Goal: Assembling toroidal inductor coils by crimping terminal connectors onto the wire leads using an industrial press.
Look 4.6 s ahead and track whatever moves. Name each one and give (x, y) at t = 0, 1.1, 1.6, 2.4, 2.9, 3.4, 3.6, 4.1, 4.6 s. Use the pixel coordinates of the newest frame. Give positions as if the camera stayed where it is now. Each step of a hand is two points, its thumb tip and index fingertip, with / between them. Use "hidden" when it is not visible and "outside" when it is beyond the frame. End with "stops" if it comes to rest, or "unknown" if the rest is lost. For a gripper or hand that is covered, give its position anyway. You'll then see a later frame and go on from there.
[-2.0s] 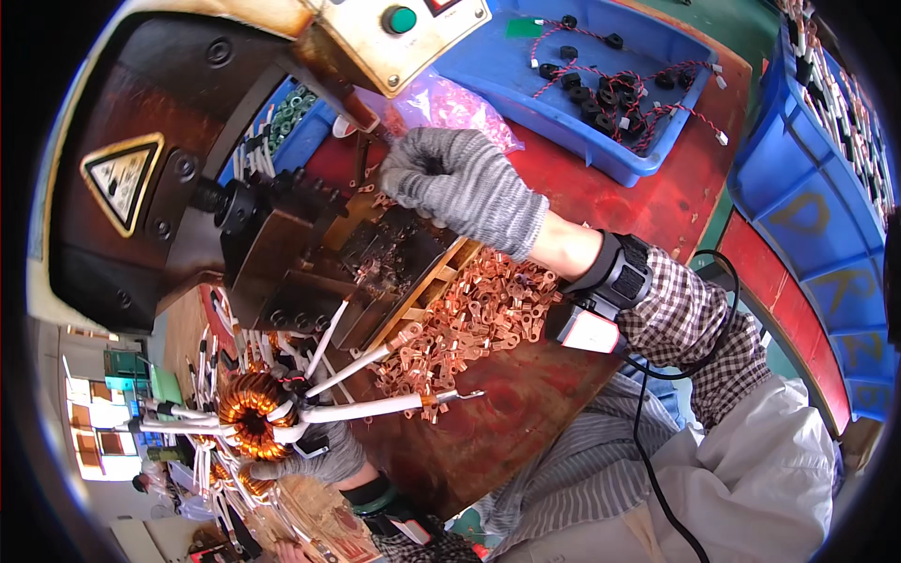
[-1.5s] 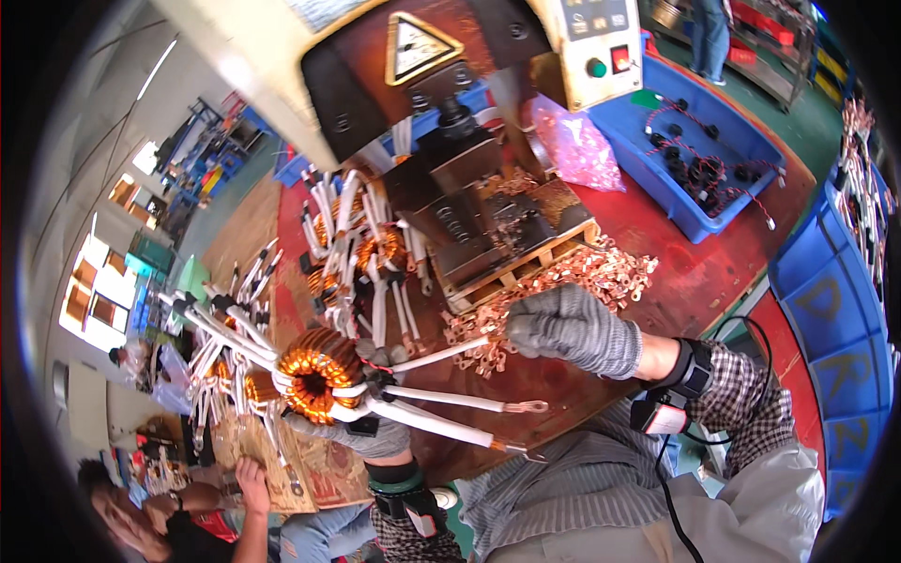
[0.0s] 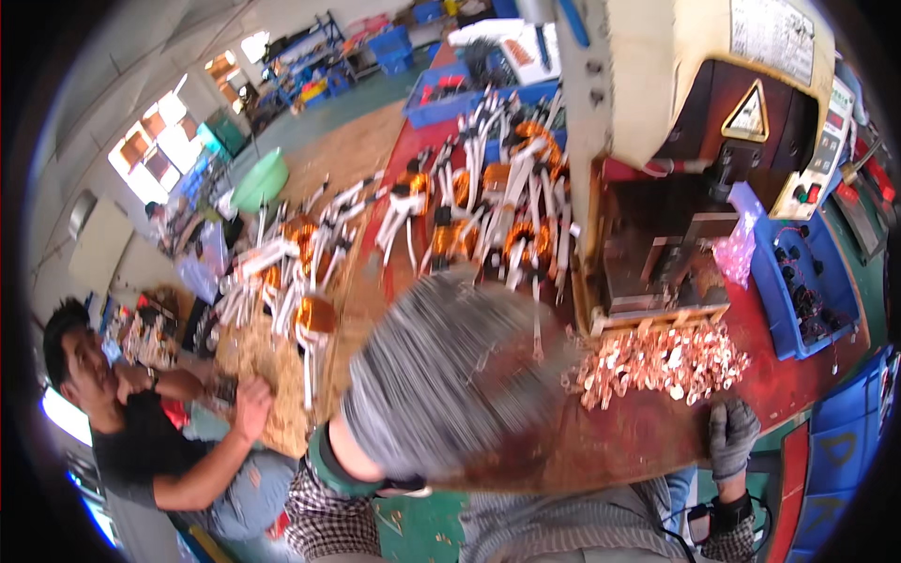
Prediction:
copper toroidal coil with white leads: (314, 315) (314, 315) (308, 310) (287, 373) (467, 405) (576, 450) (583, 451) (592, 474) (593, 494)
left hand: (525, 393)/(562, 331) (247, 387)/(251, 377) (316, 318)/(293, 289) (310, 397)/(300, 375) (493, 436)/(481, 393) (412, 322)/(370, 266) (428, 269)/(412, 254) (285, 275)/(356, 242) (336, 288)/(367, 250)
right hand: (720, 407)/(720, 413) (713, 412)/(715, 417) (715, 413)/(715, 418) (694, 430)/(697, 422) (484, 497)/(475, 413) (592, 482)/(626, 403) (598, 487)/(635, 410) (612, 509)/(615, 439) (613, 529)/(594, 479)

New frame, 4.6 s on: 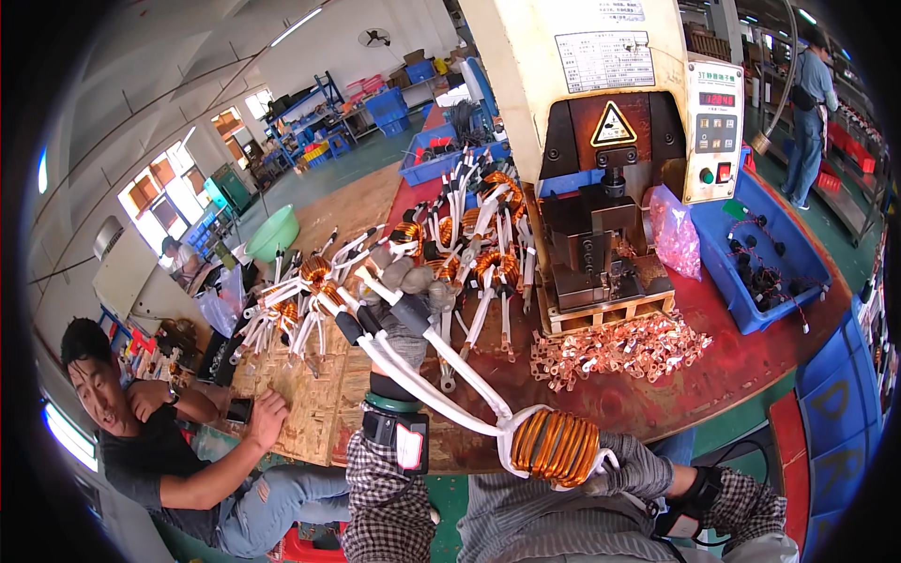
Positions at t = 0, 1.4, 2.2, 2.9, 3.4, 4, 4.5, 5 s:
copper toroidal coil with white leads: (553, 445) (561, 432) (447, 373) (414, 305) (387, 322) (397, 320) (401, 317) (394, 310)
black ring sensor with red twisted wire: hidden hidden hidden hidden hidden hidden (784, 231) (726, 289)
left hand: (353, 293)/(374, 267) (325, 274)/(347, 271) (472, 409)/(503, 375) (478, 354)/(475, 328) (473, 313)/(466, 288) (445, 323)/(458, 286) (442, 354)/(417, 319) (395, 347)/(446, 298)
right hand: (586, 490)/(564, 448) (586, 478)/(565, 452) (543, 427)/(520, 430) (595, 369)/(589, 382) (703, 291)/(693, 322) (758, 261)/(759, 268) (779, 222)/(779, 222) (756, 259)/(721, 272)

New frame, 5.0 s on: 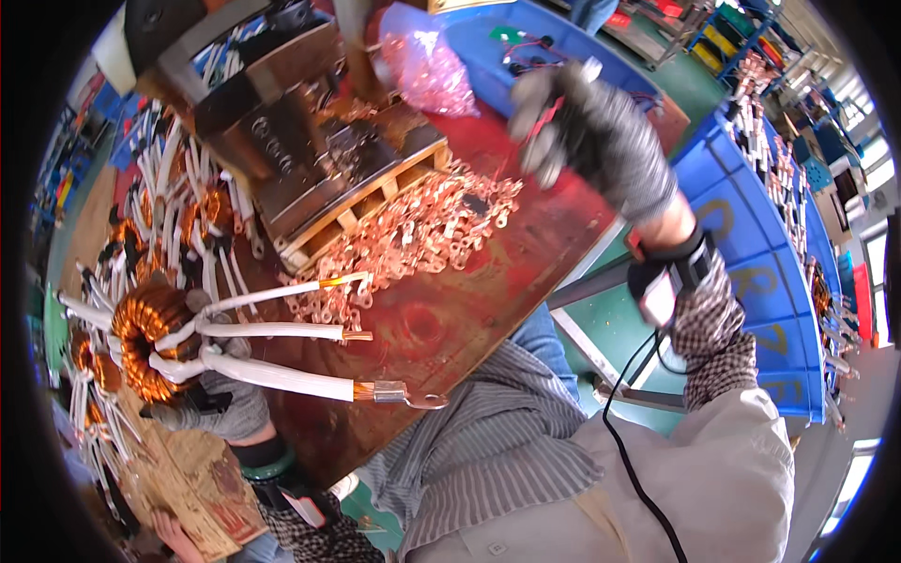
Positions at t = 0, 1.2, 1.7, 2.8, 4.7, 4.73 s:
copper toroidal coil with white leads: (152, 342) (171, 337) (173, 338) (241, 353) (153, 347) (155, 346)
black ring sensor with red twisted wire: (542, 120) (381, 283) (375, 281) (303, 336) hidden hidden
left hand: (161, 413)/(167, 308) (171, 414)/(172, 310) (176, 413)/(169, 306) (199, 375)/(237, 308) (142, 416)/(146, 323) (141, 415)/(144, 323)
right hand: (591, 70)/(525, 98) (410, 276)/(392, 256) (396, 304)/(373, 264) (288, 309)/(295, 280) (360, 317)/(348, 310) (362, 316)/(351, 308)

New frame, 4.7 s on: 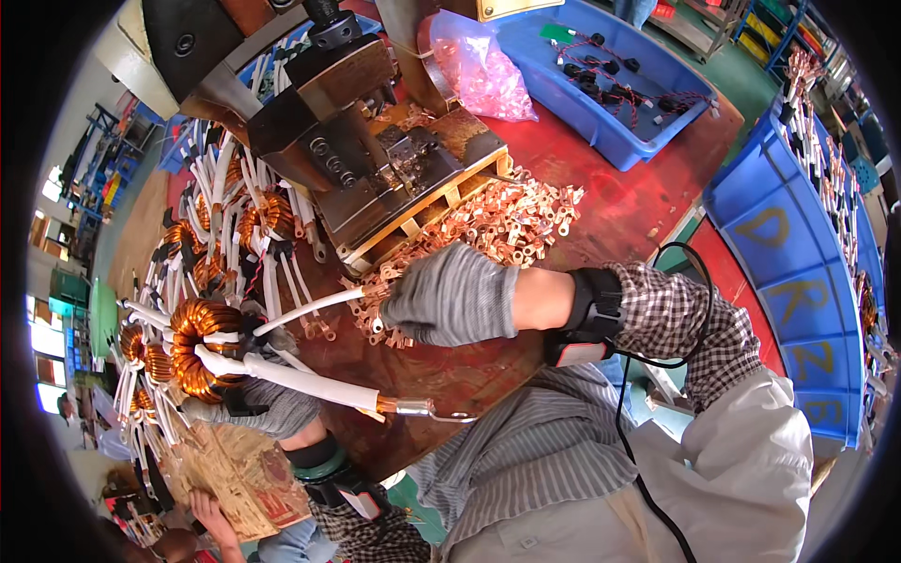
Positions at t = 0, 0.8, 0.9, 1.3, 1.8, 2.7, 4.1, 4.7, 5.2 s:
copper toroidal coil with white leads: (208, 348) (226, 338) (227, 338) (228, 329) (220, 295) (218, 295) (214, 376) (199, 390) (201, 394)
black ring sensor with red twisted wire: hidden (272, 316) (274, 316) (280, 307) (273, 270) hidden (273, 374) (251, 385) (254, 395)
copper ring terminal: hidden (408, 244) (406, 246) (412, 221) (386, 182) (378, 170) (451, 382) (415, 386) (417, 411)
left hand: (192, 411)/(197, 327) (205, 405)/(225, 310) (206, 408)/(223, 313) (205, 401)/(228, 300) (203, 350)/(210, 280) (192, 343)/(205, 279) (178, 345)/(212, 320) (165, 358)/(193, 327) (164, 355)/(191, 322)
right hand: (418, 321)/(407, 314) (422, 241)/(405, 228) (423, 244)/(408, 237) (429, 213)/(413, 222) (403, 168)/(398, 160) (391, 154)/(393, 152) (434, 273)/(447, 270) (436, 302)/(427, 279) (436, 298)/(430, 282)

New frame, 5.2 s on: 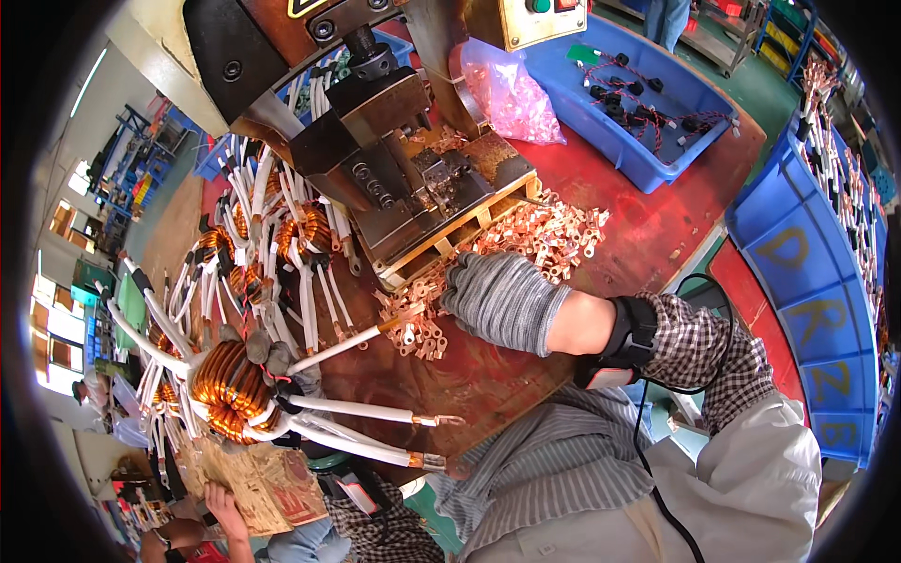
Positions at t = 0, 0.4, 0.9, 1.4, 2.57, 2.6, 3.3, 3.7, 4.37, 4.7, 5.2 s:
copper toroidal coil with white leads: (234, 390) (241, 385) (243, 376) (248, 375) (251, 311) (250, 305) (251, 308) (253, 303) (263, 421) (199, 400) (222, 290)
black ring sensor with red twisted wire: (286, 394) (294, 383) (293, 371) (298, 366) (294, 295) (295, 290) (293, 290) (296, 287) (334, 414) (245, 402) hidden
copper ring terminal: (443, 419) (458, 394) (448, 373) (454, 361) (425, 255) (424, 249) (405, 249) (412, 247) (524, 395) (365, 399) hidden
copper ring terminal: hidden (423, 299) (434, 277) (426, 287) (417, 203) (415, 201) (414, 192) hidden hidden hidden hidden
left hand: (199, 350)/(229, 321) (202, 346)/(230, 315) (207, 345)/(239, 311) (240, 345)/(259, 341) (231, 346)/(238, 286) (232, 361)/(237, 276) (221, 372)/(241, 281) (227, 362)/(245, 277) (228, 404)/(251, 394) (168, 425)/(178, 374) (225, 265)/(232, 268)
right hand: (467, 312)/(463, 297) (446, 300)/(446, 289) (453, 276)/(447, 264) (450, 278)/(435, 273) (427, 193)/(424, 184) (425, 193)/(423, 183) (429, 182)/(430, 181) (483, 127)/(484, 129) (485, 362)/(480, 365) (515, 349)/(501, 333) (597, 297)/(604, 300)

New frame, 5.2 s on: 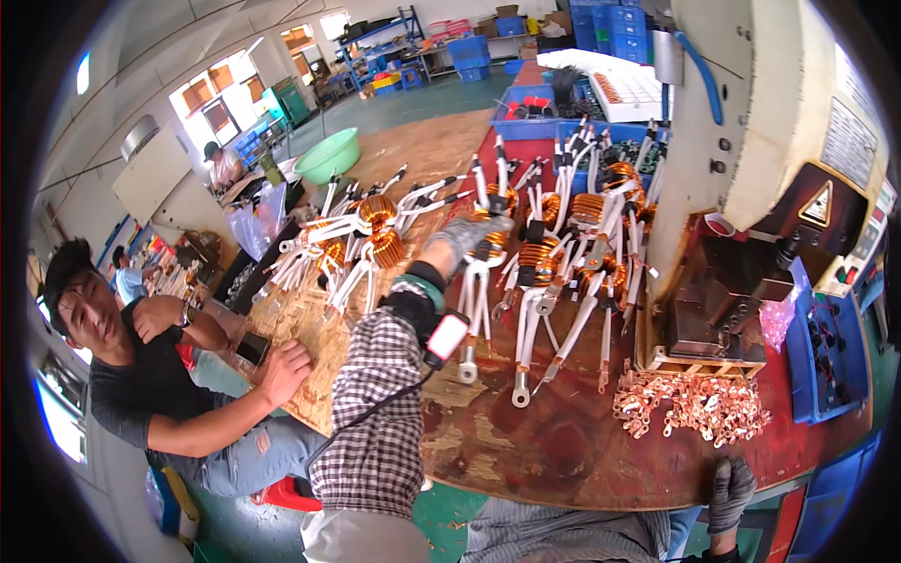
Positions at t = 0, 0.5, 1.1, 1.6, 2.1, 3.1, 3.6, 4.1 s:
copper toroidal coil with white leads: (331, 256) (324, 245) (316, 234) (400, 325) (651, 396) (574, 327) (582, 338) (591, 336)
black ring sensor with red twisted wire: hidden hidden hidden hidden hidden hidden (806, 353) (859, 377)
left hand: (514, 228)/(502, 230) (330, 235)/(320, 212) (330, 237)/(317, 236) (446, 410)/(446, 398) (570, 495)/(583, 417) (506, 359)/(569, 302) (505, 369)/(574, 313) (505, 354)/(572, 320)
right hand: (725, 465)/(723, 471) (721, 470)/(723, 474) (719, 472)/(721, 478) (542, 480)/(551, 396) (627, 496)/(615, 464) (829, 375)/(817, 391) (811, 368)/(811, 354) (868, 377)/(864, 358)

